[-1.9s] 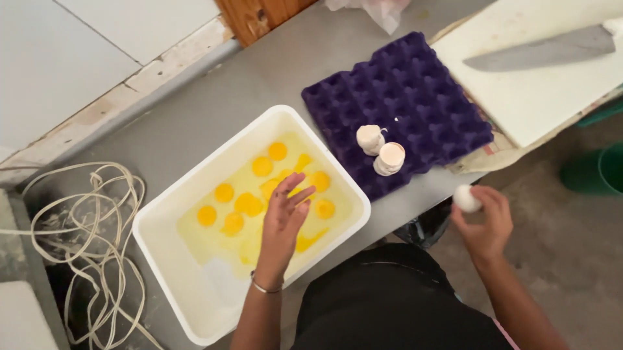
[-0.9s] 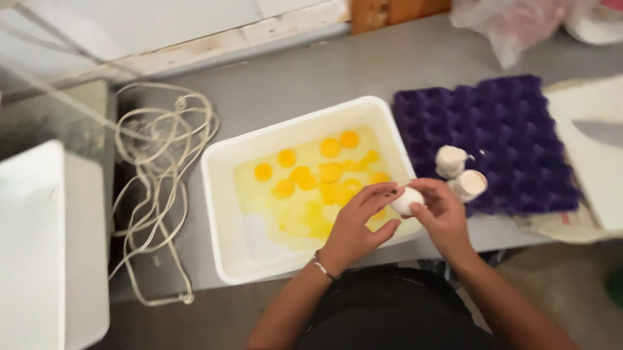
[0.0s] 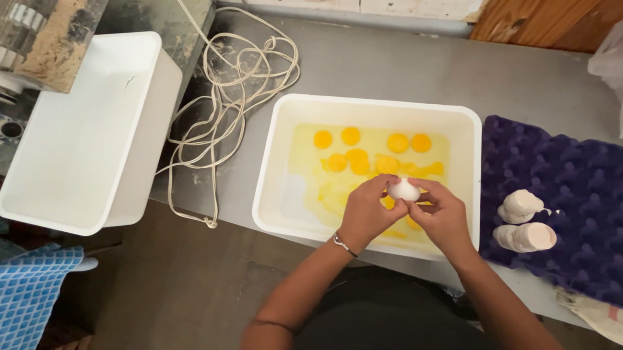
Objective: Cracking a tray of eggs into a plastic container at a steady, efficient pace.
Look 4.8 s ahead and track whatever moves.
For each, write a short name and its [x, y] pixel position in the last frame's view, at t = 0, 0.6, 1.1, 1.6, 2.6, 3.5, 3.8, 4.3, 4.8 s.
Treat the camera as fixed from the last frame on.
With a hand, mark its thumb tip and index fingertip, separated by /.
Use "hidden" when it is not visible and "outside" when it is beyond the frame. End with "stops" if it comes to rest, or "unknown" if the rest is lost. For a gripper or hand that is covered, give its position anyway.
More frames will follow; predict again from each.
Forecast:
white egg / its shell: [403, 191] [411, 192] [411, 193] [418, 185] [431, 188] [443, 218] stops
left hand: [402, 202]/[396, 182] [410, 203]/[404, 184] [406, 204]/[405, 185] [395, 194]/[408, 185] [394, 192]/[395, 167] [348, 209]/[363, 210] [352, 211]/[364, 215] [345, 205]/[363, 213] [350, 213]/[363, 216]
right hand: [406, 204]/[411, 179] [410, 205]/[417, 181] [413, 205]/[416, 185] [432, 196]/[418, 183] [435, 204]/[443, 180] [442, 236]/[464, 215] stops

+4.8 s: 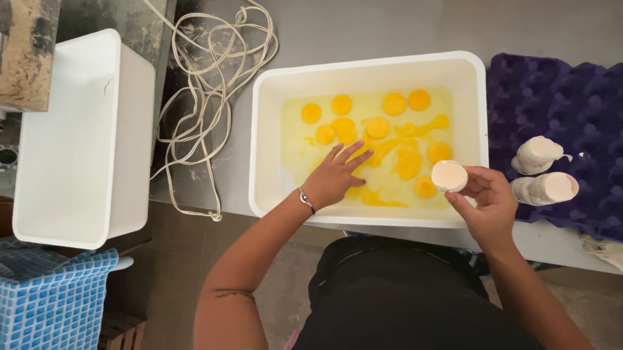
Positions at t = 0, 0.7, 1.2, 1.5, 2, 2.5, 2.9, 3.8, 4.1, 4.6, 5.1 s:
white egg / its shell: [449, 176] [448, 177] [450, 177] [450, 176] [449, 177] [449, 176] [449, 176] [445, 177] [439, 191] [456, 218] [556, 190]
left hand: [351, 184]/[365, 186] [347, 181]/[365, 185] [349, 183]/[363, 190] [345, 178]/[363, 185] [349, 184]/[365, 188] [337, 197]/[359, 207] [335, 198]/[349, 213] [346, 205]/[342, 210] [427, 197]/[429, 192] [442, 223]/[432, 216] [446, 214]/[445, 207]
right hand: [447, 195]/[467, 171] [447, 196]/[465, 172] [447, 196]/[467, 171] [448, 195]/[467, 171] [447, 195]/[466, 171] [447, 195]/[466, 171] [446, 194]/[466, 171] [443, 194]/[462, 171] [435, 208]/[453, 184] [449, 236]/[480, 215] [542, 201]/[564, 179]

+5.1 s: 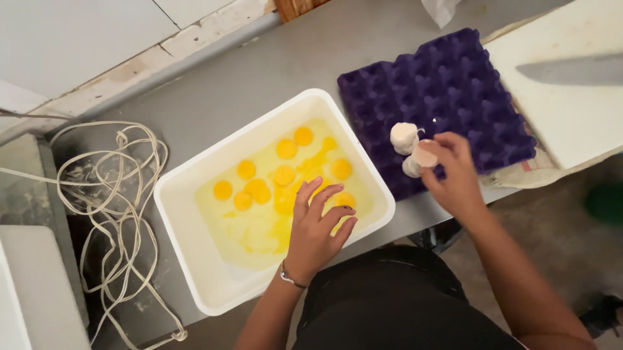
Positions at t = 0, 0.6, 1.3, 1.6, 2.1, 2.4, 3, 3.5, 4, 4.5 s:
tall stack of nested eggshells: [413, 166] [419, 155] [569, 257] [458, 199] hidden hidden hidden hidden hidden hidden
short stack of nested eggshells: [404, 137] [404, 137] [404, 137] [404, 137] [404, 137] [401, 124] [415, 138] [408, 140] [458, 233] hidden
black trash bag: hidden hidden [464, 210] [464, 210] [464, 210] [464, 210] [464, 210] [464, 210] [472, 204] [497, 212]
left hand: [356, 218]/[351, 214] [355, 217]/[352, 211] [406, 250]/[403, 252] [452, 275]/[455, 273] [440, 175]/[427, 145] [416, 142]/[397, 107] [412, 156]/[418, 121] [415, 148]/[404, 125] [463, 247]/[454, 222] [454, 195]/[442, 189]
right hand: [423, 166]/[425, 144] [409, 173]/[423, 149] [542, 254]/[595, 262] [444, 211]/[472, 208] [518, 265]/[512, 268] [519, 273]/[513, 272] [511, 261]/[505, 257] [495, 250]/[490, 247] [469, 213]/[467, 206] [487, 238]/[486, 228]

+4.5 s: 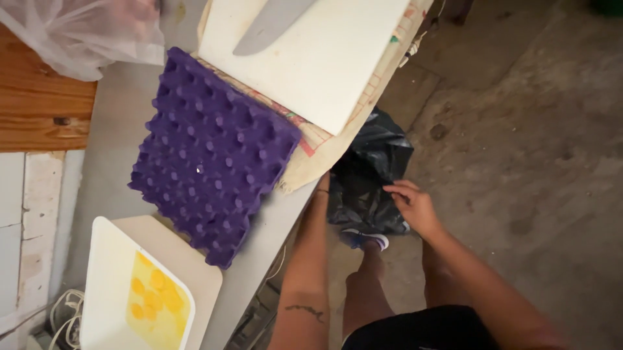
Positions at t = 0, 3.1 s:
purple egg tray: [213, 154] outside
left hand: [349, 165]/[340, 164] outside
right hand: [395, 196]/[386, 188] outside

